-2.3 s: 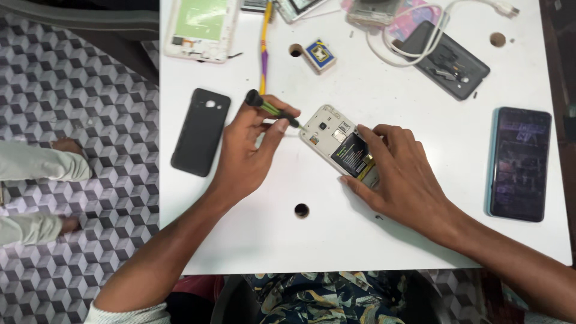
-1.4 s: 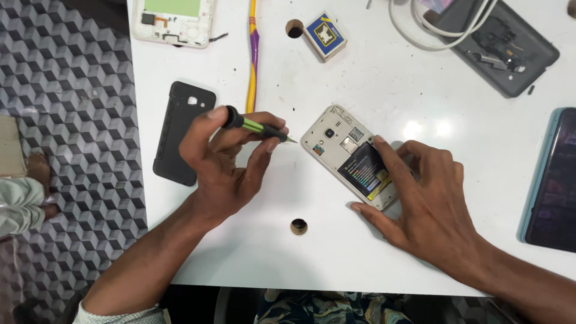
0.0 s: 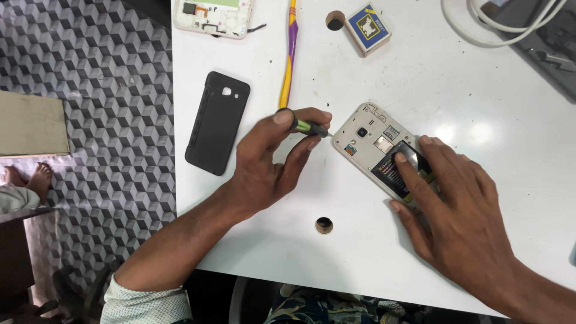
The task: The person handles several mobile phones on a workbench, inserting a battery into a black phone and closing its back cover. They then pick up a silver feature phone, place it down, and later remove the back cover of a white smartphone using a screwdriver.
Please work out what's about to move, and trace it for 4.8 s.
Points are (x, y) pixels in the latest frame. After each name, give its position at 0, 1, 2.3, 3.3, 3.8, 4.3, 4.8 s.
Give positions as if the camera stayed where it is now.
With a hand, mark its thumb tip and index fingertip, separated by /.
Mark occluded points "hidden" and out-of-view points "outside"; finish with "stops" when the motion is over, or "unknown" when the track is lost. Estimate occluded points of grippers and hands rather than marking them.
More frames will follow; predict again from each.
green and black screwdriver: (304, 127) (323, 139) (320, 131) (315, 141) (324, 138) (325, 135) (344, 143)
white smartphone with exposed battery: (387, 156) (399, 152) (420, 144) (409, 159) (394, 155) stops
left hand: (313, 138)/(299, 105) (324, 153)/(322, 119) (331, 144)/(324, 129) (322, 153)/(325, 126) (330, 147)/(325, 128) (331, 145)/(329, 123) (339, 153)/(353, 142)
right hand: (398, 212)/(402, 162) (397, 196)/(419, 152) (412, 186)/(430, 143) (407, 201)/(422, 156) (394, 208)/(408, 156) stops

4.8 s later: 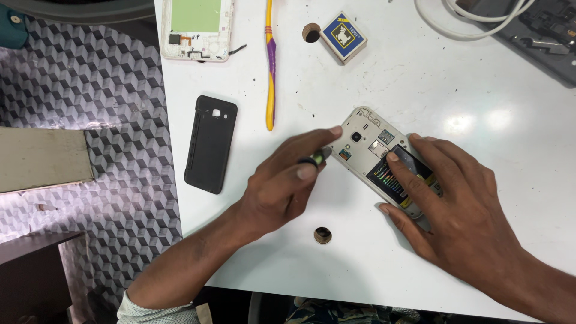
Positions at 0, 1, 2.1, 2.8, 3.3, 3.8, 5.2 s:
green and black screwdriver: (317, 158) (333, 154) (314, 146) (326, 146) (321, 153) (316, 160) (316, 153)
left hand: (320, 167)/(317, 161) (329, 168)/(327, 141) (337, 161)/(315, 130) (339, 166)/(335, 142) (339, 170)/(325, 147) (333, 169)/(327, 152) (334, 163)/(311, 139)

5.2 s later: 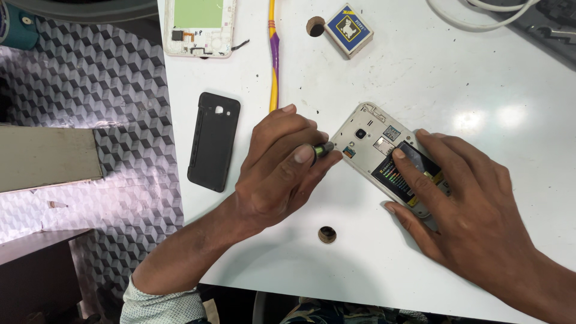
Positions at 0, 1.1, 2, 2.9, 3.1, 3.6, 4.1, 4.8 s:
left hand: (339, 160)/(313, 136) (345, 162)/(329, 140) (338, 160)/(328, 135) (342, 160)/(317, 140) (344, 162)/(312, 145) (341, 162)/(312, 144) (336, 161)/(332, 135) (339, 161)/(304, 138)

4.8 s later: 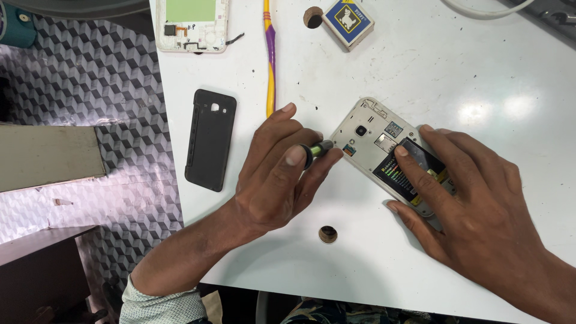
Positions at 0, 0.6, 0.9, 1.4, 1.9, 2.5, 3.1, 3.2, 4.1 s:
green and black screwdriver: (316, 150) (299, 127) (319, 148) (323, 143) (330, 137) (235, 103) (212, 111) (211, 111) (280, 136)
white smartphone with exposed battery: (389, 154) (389, 155) (389, 155) (389, 154) (391, 152) (399, 151) (404, 147) (404, 147) (408, 150)
left hand: (340, 160)/(301, 138) (305, 147)/(296, 84) (333, 155)/(332, 138) (335, 154)/(331, 135) (332, 156)/(331, 135) (252, 116)/(248, 112) (217, 120)/(220, 119) (216, 120)/(220, 119) (282, 153)/(290, 129)
right hand: (402, 218)/(408, 160) (402, 218)/(410, 161) (403, 218)/(409, 161) (404, 218)/(410, 161) (404, 216)/(410, 158) (409, 208)/(415, 153) (412, 200)/(424, 146) (413, 200)/(424, 146) (406, 208)/(419, 154)

